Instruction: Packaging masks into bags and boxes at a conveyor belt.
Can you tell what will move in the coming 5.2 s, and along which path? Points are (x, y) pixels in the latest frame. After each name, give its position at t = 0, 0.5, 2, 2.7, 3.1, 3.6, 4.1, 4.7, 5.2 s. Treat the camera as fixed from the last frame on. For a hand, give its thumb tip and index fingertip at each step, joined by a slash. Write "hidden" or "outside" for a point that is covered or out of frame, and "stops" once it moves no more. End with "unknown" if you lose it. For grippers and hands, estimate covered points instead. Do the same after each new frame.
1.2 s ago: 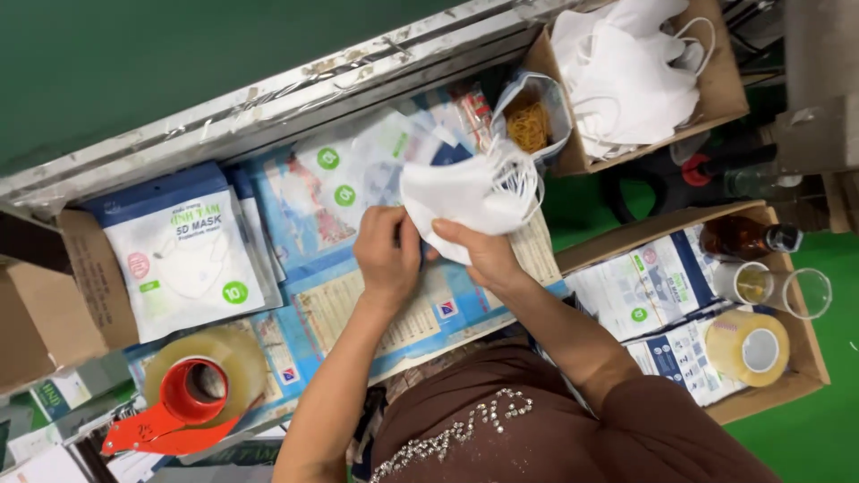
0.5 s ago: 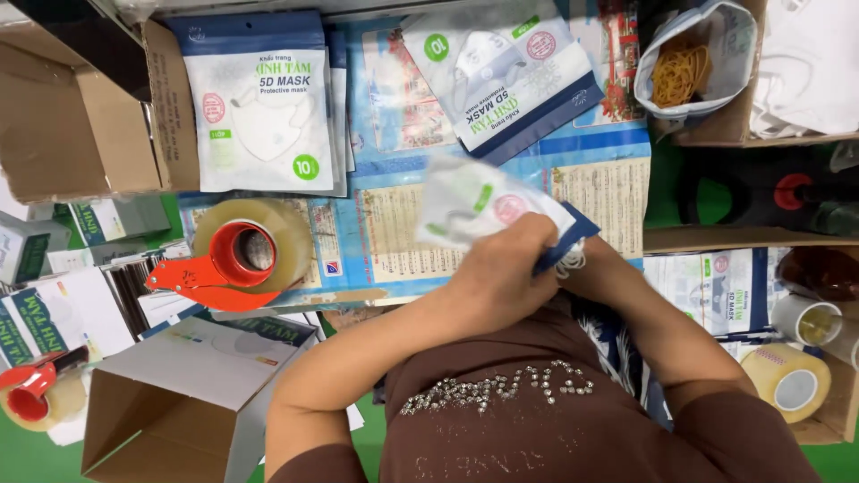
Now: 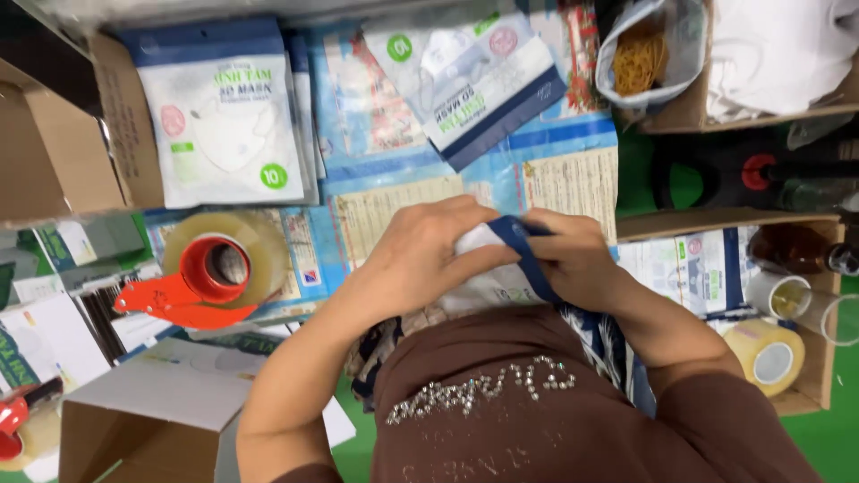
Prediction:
white and blue mask bag: (499, 262) (486, 246) (229, 93) hidden hidden hidden hidden hidden hidden
stack of filled mask bags: (221, 118) (221, 118) (234, 93) (453, 253) (443, 187) (344, 220) outside (186, 409) hidden
left hand: (505, 259)/(504, 225) (484, 228)/(475, 226) (200, 115)/(194, 118) (404, 274)/(348, 218) (397, 253)/(368, 215) (315, 260)/(332, 233) outside (192, 400)/(216, 397) unknown
right hand: (521, 255)/(512, 247) (522, 258)/(520, 248) (232, 106)/(262, 34) (470, 217)/(465, 171) (458, 246)/(449, 222) (409, 189)/(394, 166) (408, 209)/(397, 193) (414, 220)/(403, 208) outside

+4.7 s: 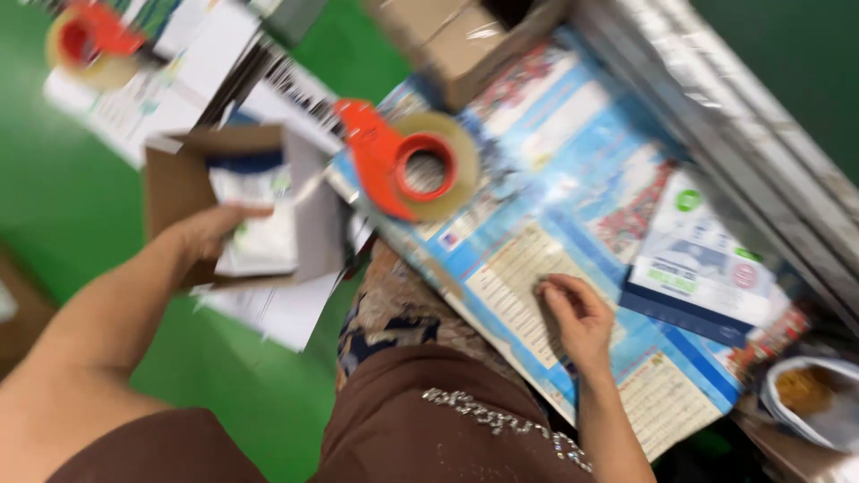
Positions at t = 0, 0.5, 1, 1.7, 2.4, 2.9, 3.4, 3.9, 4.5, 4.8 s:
stack of white masks: hidden outside outside (619, 322) (599, 359) (596, 428) (776, 423) (759, 424) (763, 420) (659, 426)
white and blue mask bag: (705, 262) (705, 262) (705, 262) (705, 262) (705, 262) (705, 262) (742, 288) (740, 291) (717, 328) (656, 335)
right hand: (550, 295)/(550, 280) (817, 193)/outside outside (581, 359)/(608, 329) (582, 369)/(618, 346) (568, 391)/(598, 347) (695, 380)/(701, 370) (682, 381)/(687, 368) (667, 359)/(670, 338) (627, 385)/(666, 366)

